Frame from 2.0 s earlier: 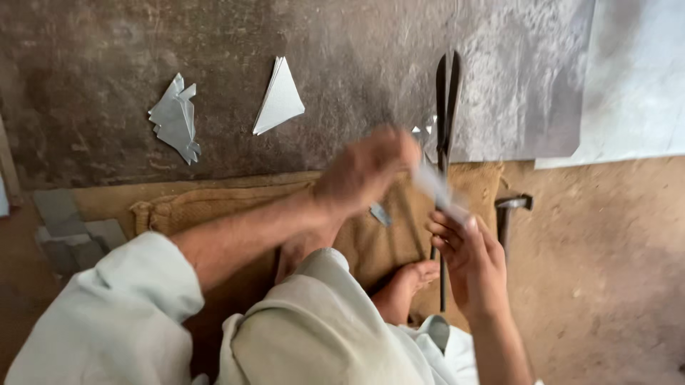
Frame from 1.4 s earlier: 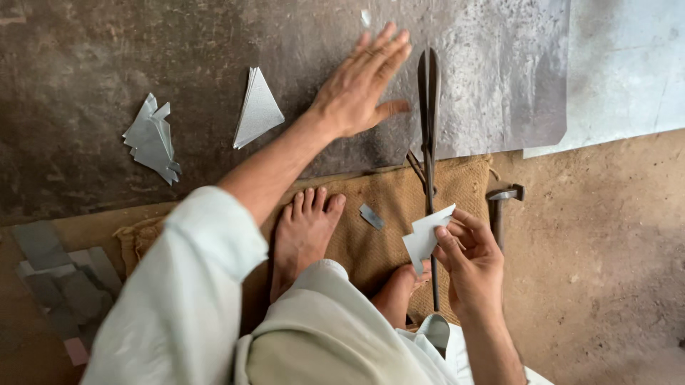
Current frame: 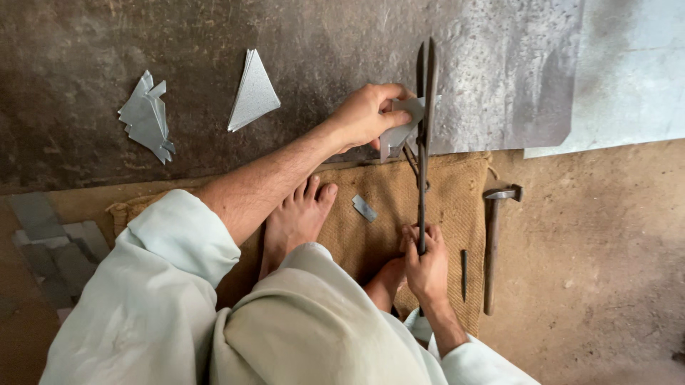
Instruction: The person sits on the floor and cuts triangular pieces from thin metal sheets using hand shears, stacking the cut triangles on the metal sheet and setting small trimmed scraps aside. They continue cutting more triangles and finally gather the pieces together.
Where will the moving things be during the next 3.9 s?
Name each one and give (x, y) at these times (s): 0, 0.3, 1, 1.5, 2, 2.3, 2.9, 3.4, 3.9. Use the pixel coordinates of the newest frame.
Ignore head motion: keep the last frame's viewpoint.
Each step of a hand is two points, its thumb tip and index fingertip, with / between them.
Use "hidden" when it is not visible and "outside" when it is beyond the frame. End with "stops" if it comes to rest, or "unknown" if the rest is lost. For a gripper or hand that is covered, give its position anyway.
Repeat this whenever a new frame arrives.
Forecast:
notched sheet metal piece: (400, 126) (400, 131) (362, 85) (342, 57) (327, 192) (193, 130) (132, 114) stops
triangular sheet metal piece: hidden hidden hidden hidden hidden hidden hidden (272, 107) (324, 204)
small metal template strip: (364, 209) (364, 209) (364, 209) (364, 209) hidden hidden hidden (350, 209) (353, 167)
left hand: (407, 120)/(412, 107) (406, 126)/(409, 110) (364, 89)/(351, 77) (336, 63)/(319, 56) (314, 183)/(319, 171) (183, 143)/(180, 131) (269, 103)/(228, 48) (264, 101)/(258, 101) (323, 178)/(315, 186)
right hand: (407, 232)/(406, 229) (409, 230)/(404, 229) (407, 226)/(417, 215) (418, 217)/(436, 204) (369, 194)/(353, 199) (351, 200)/(357, 183) (352, 210)/(360, 202) (354, 216)/(352, 199) (360, 174)/(361, 164)

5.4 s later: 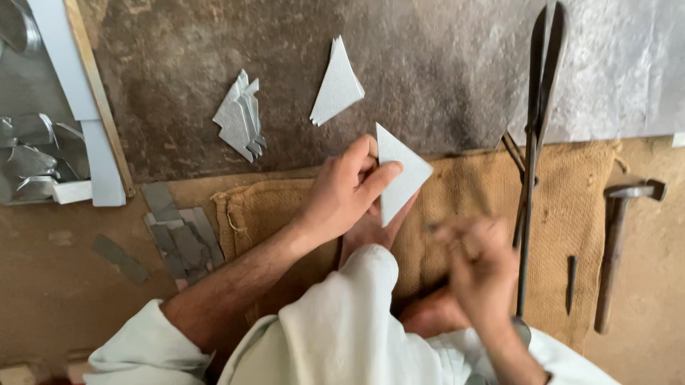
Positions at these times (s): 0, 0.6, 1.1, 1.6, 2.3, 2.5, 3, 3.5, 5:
triangular sheet metal piece: (400, 171) (413, 187) (396, 179) (394, 172) (351, 95) (376, 113) (398, 145) (423, 181) (425, 186)
small metal template strip: (437, 228) (442, 184) hidden hidden (458, 195) hidden hidden hidden hidden
stack of metal triangles: (337, 84) (337, 84) (337, 84) (337, 84) (332, 80) (365, 119) (408, 186) stops
left hand: (392, 166)/(383, 165) (410, 185)/(397, 178) (395, 174)/(382, 168) (391, 166)/(379, 160) (335, 90)/(331, 43) (370, 111)/(358, 78) (410, 189)/(418, 150) (414, 189)/(421, 150) (410, 192)/(418, 160)
right hand: (444, 239)/(441, 234) (446, 192)/(453, 191) (429, 258)/(416, 252) (423, 232)/(430, 226) (443, 204)/(459, 186) (406, 188)/(435, 149) (401, 206)/(407, 160) (412, 204)/(412, 164) (412, 209)/(418, 172)

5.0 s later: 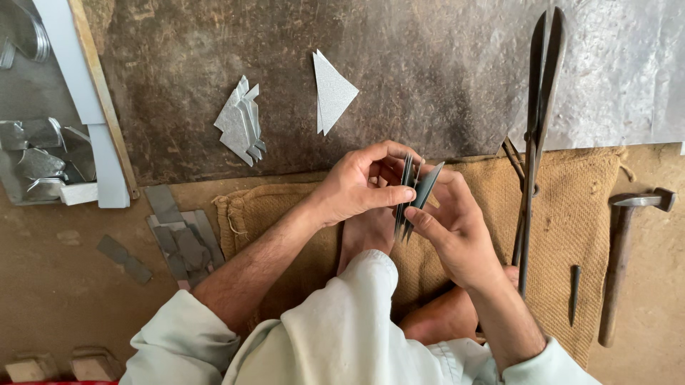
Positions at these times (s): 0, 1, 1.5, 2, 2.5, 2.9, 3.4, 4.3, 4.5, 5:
triangular sheet metal piece: (425, 190) (434, 178) (445, 178) (441, 175) (454, 180) (463, 171) (514, 130) (531, 81) stops
stack of metal triangles: (405, 192) (345, 103) stops
left hand: (409, 196)/(418, 164) (421, 179)/(424, 151) (334, 82)/(319, 61) (431, 191)/(441, 147) (453, 193)/(455, 166) (449, 182)/(459, 144) (485, 154)/(504, 103) (517, 101)/(521, 71) (515, 99)/(520, 72) (518, 97)/(526, 70)
right hand: (411, 213)/(418, 175) (419, 202)/(433, 158) (424, 202)/(445, 161) (428, 207)/(434, 162) (434, 212)/(452, 166) (466, 189)/(477, 163) (511, 223)/(565, 191) (493, 269)/(500, 255) (488, 270)/(493, 254) (493, 257)/(505, 272)

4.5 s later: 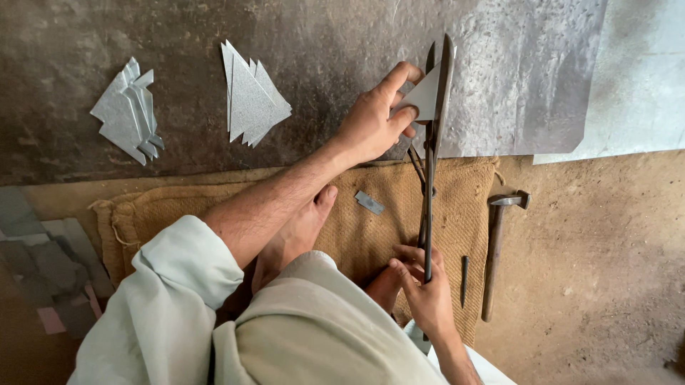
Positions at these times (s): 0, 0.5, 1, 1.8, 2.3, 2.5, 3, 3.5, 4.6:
triangular sheet metal piece: (425, 97) (428, 97) (426, 78) (449, 99) (447, 99) (446, 109) (448, 107) (392, 109) (308, 111)
left hand: (414, 110)/(418, 86) (416, 109)/(423, 86) (418, 96)/(412, 92) (428, 90)/(420, 86) (420, 86)/(416, 80) (422, 94)/(418, 90) (425, 98)/(416, 92) (366, 133)/(363, 133) (305, 119)/(297, 122)
right hand: (393, 264)/(398, 250) (398, 252)/(407, 265) (418, 255)/(413, 250) (410, 260)/(403, 254) (414, 252)/(410, 244) (417, 255)/(409, 246) (412, 249)/(409, 253) (431, 209)/(435, 197) (351, 118)/(359, 92)

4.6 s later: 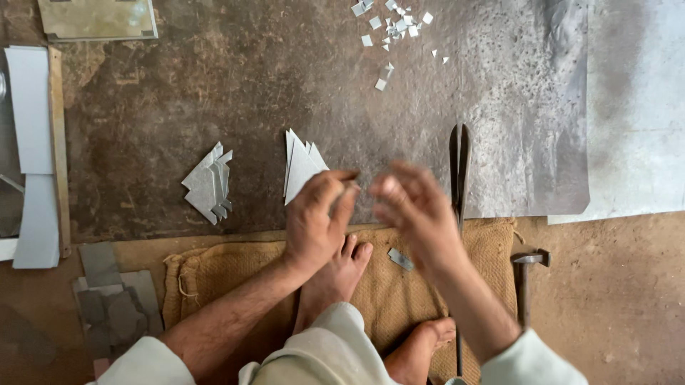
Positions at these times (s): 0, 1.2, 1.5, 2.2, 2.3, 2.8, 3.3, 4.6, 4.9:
triangular sheet metal piece: (356, 184) (389, 243) (390, 247) (390, 254) (388, 255) (396, 240) (427, 210) (439, 156) (437, 158)
left hand: (354, 190)/(347, 193) (391, 238)/(395, 213) (392, 244)/(398, 224) (385, 245)/(394, 225) (389, 250)/(397, 229) (392, 249)/(393, 206) (418, 210)/(420, 186) (433, 157)/(433, 141) (431, 161)/(431, 143)
right hand: (391, 190)/(394, 169) (394, 271)/(390, 239) (385, 275)/(382, 249) (389, 280)/(386, 252) (382, 282)/(383, 252) (393, 264)/(409, 228) (429, 262)/(450, 238) (431, 298)/(434, 299) (439, 299)/(435, 293)

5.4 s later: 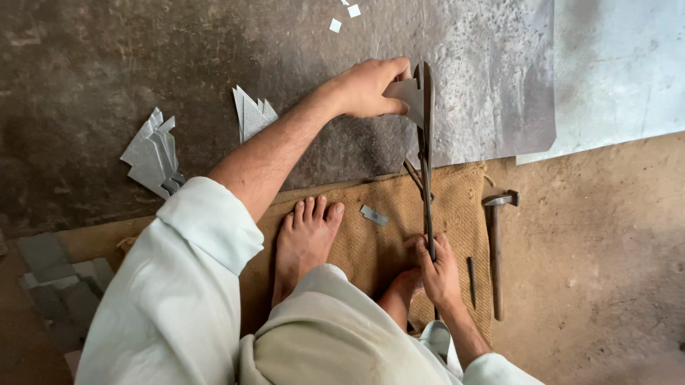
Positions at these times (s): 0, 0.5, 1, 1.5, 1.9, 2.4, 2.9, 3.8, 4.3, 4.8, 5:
triangular sheet metal piece: (410, 96) (406, 128) (402, 129) (402, 136) (402, 127) (430, 101) (433, 99) (431, 95) (412, 246) (426, 224) (419, 207)
left hand: (404, 111)/(399, 87) (406, 144)/(402, 113) (402, 146)/(400, 115) (400, 153)/(402, 122) (393, 135)/(396, 107) (412, 119)/(416, 97) (412, 117)/(418, 96) (406, 113)/(414, 91) (394, 206)/(402, 208) (406, 108)/(394, 61) (417, 195)/(416, 175)
right hand: (420, 242)/(412, 244) (422, 251)/(415, 247) (413, 245)/(409, 248) (415, 242)/(409, 237) (420, 242)/(418, 232) (424, 244)/(434, 229) (427, 246)/(428, 234) (420, 242)/(421, 233) (428, 226)/(411, 218) (443, 224)/(445, 214) (438, 209)/(438, 201)

